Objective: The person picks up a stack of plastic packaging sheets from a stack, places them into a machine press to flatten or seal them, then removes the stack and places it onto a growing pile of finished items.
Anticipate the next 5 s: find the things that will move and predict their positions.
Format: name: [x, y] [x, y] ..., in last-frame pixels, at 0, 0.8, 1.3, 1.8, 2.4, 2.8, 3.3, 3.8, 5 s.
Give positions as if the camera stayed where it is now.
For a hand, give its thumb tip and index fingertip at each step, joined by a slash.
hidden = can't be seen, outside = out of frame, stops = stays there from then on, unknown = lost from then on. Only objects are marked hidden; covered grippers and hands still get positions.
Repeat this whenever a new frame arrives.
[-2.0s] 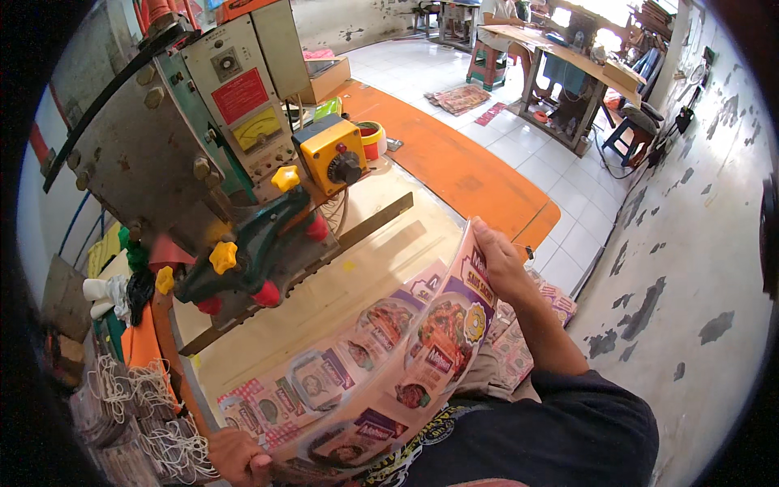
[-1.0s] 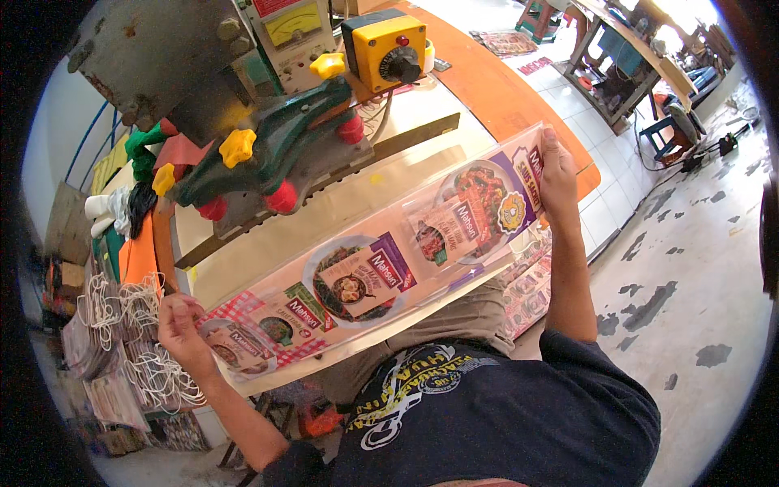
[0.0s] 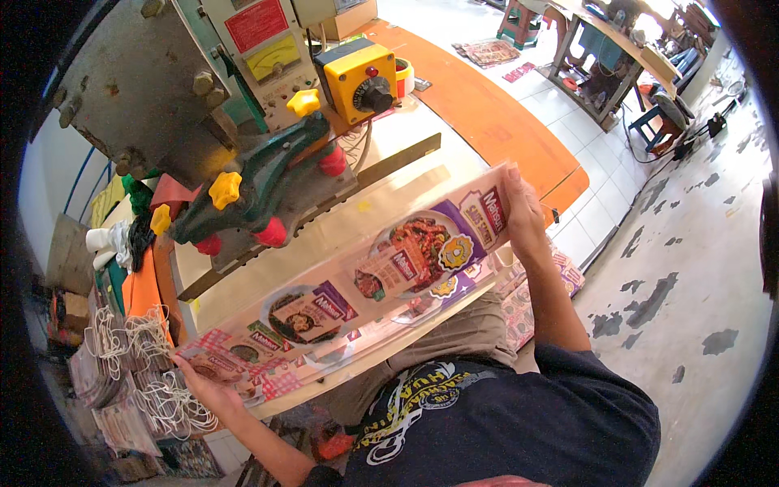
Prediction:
long pink printed packaging sheet: [347, 292] [341, 298] [336, 285] [337, 274] [336, 295] [313, 280] [311, 264] [318, 266] [318, 262]
left hand: [175, 355]/[189, 343] [177, 359]/[186, 347] [187, 347]/[195, 335] [186, 344]/[196, 331] [205, 359]/[209, 352] [212, 333]/[206, 325] [212, 317]/[203, 310] [206, 324]/[200, 316] [205, 325]/[200, 313]
right hand: [514, 166]/[486, 185] [506, 170]/[479, 186] [505, 154]/[487, 163] [503, 146]/[487, 145] [500, 168]/[488, 172] [469, 180]/[463, 165] [447, 183]/[441, 168] [438, 195]/[437, 177] [438, 188]/[436, 178]

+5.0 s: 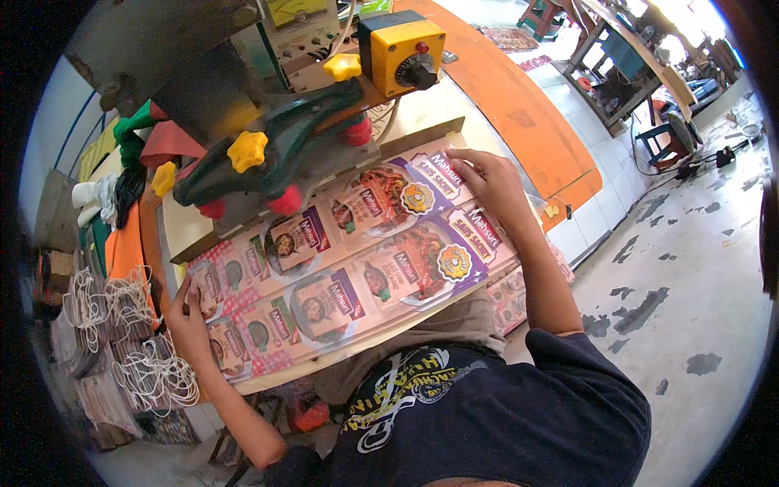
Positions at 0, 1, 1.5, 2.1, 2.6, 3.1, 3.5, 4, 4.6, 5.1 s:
left hand: [189, 290]/[185, 276] [197, 287]/[191, 277] [199, 287]/[193, 279] [192, 283]/[189, 273] [190, 289]/[186, 275] [190, 286]/[185, 277] [193, 309]/[175, 293] [198, 318]/[188, 303] [199, 317]/[189, 304] [207, 319]/[188, 303]
right hand: [456, 165]/[454, 154] [461, 160]/[455, 151] [460, 159]/[455, 150] [459, 163]/[458, 153] [458, 167]/[456, 157] [456, 167]/[452, 157] [475, 180]/[469, 158] [475, 186]/[471, 166] stops

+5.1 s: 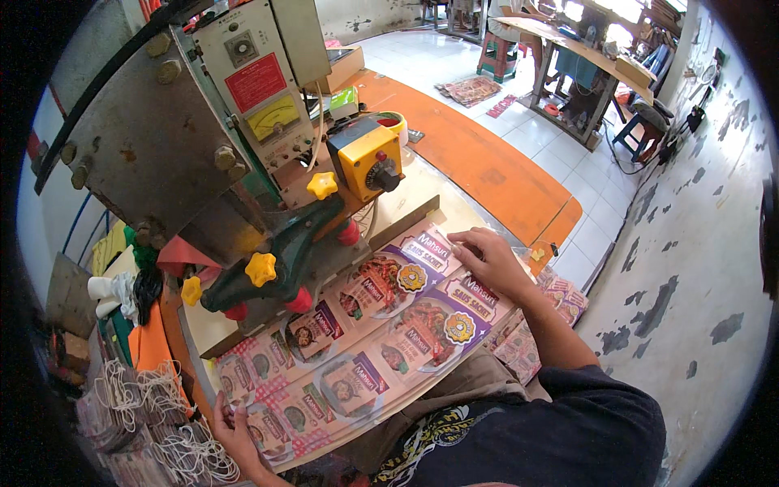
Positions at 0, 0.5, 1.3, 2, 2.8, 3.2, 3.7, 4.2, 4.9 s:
left hand: [240, 406]/[219, 392] [238, 403]/[219, 389] [242, 407]/[227, 393] [250, 404]/[234, 388] [245, 406]/[229, 389] [241, 409]/[229, 393] [241, 409]/[227, 394] [236, 424]/[229, 424] [243, 432]/[243, 439]
right hand: [458, 250]/[455, 241] [456, 254]/[453, 239] [455, 262]/[449, 243] [463, 248]/[454, 236] [460, 255]/[453, 242] [458, 257]/[452, 244] [459, 258]/[455, 243] [495, 256]/[497, 250] [493, 281]/[498, 278]

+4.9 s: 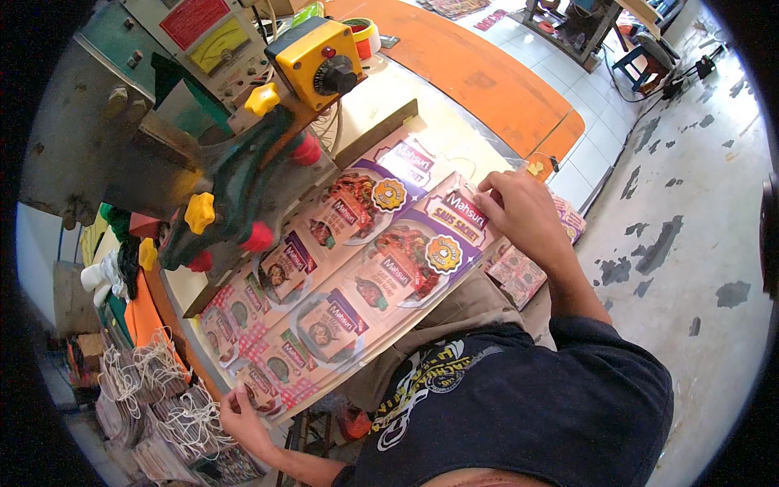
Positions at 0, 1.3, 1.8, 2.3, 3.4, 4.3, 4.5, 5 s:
left hand: [237, 388]/[240, 395] [227, 362]/[219, 361] [230, 361]/[217, 357] [230, 358]/[209, 350] [229, 358]/[213, 352] [226, 361]/[209, 352] [226, 361]/[213, 354] [227, 361]/[216, 359]
right hand: [482, 198]/[489, 195] [443, 167]/[437, 152] stops

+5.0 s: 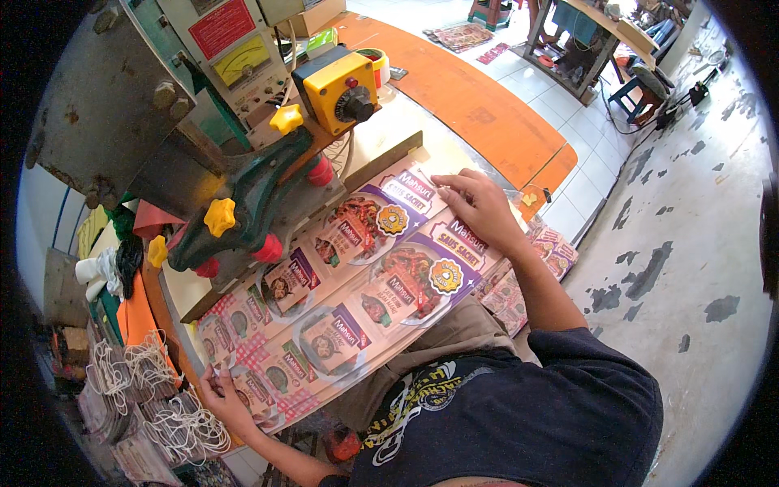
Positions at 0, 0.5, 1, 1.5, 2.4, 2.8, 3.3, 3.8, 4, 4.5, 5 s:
left hand: [220, 370]/[209, 367] [220, 370]/[210, 367] [221, 370]/[209, 366] [221, 372]/[208, 364] [221, 361]/[209, 346] [223, 360]/[215, 346] [224, 359]/[215, 345] [225, 361]/[216, 348] [223, 363]/[216, 350] [218, 360]/[208, 347] [213, 343]/[203, 332]
right hand: [446, 193]/[439, 180] [445, 193]/[440, 180] [446, 193]/[439, 180] [445, 191]/[439, 179] [451, 186]/[444, 171] [449, 182]/[442, 166] [449, 179]/[441, 163] [450, 183]/[443, 170] [449, 184]/[439, 170] [449, 177]/[440, 164] [426, 179]/[420, 164]

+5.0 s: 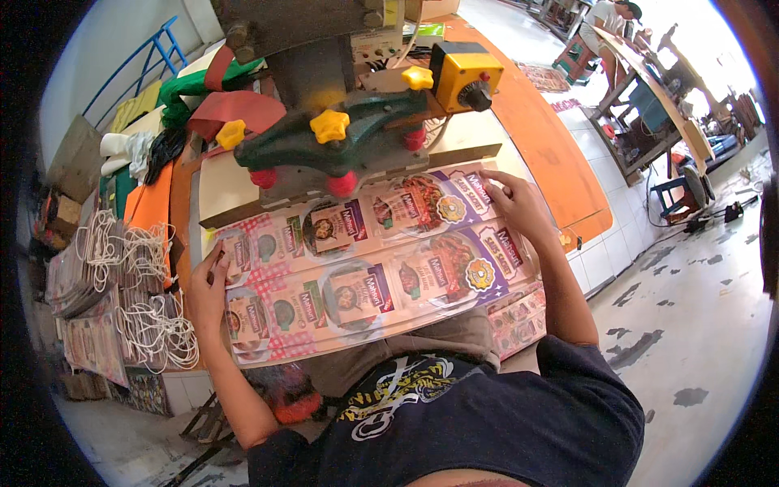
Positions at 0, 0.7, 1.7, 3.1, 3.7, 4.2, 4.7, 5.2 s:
long pink printed packaging sheet: [353, 222] [350, 220] [431, 257] [516, 229] [539, 213] [484, 272] [499, 229] [544, 204]
left hand: [224, 257]/[217, 244] [214, 253]/[217, 259] [277, 314]/[276, 290] [402, 275]/[407, 263] [427, 270]/[430, 247] [437, 273]/[431, 263] [443, 264]/[438, 246] [446, 264]/[439, 248]
right hand: [488, 188]/[486, 173] [500, 178]/[499, 192] [608, 146]/[616, 131] [378, 263]/[376, 246] [398, 214]/[405, 200] [445, 253]/[439, 235] [482, 225]/[473, 202] [431, 231]/[447, 221]

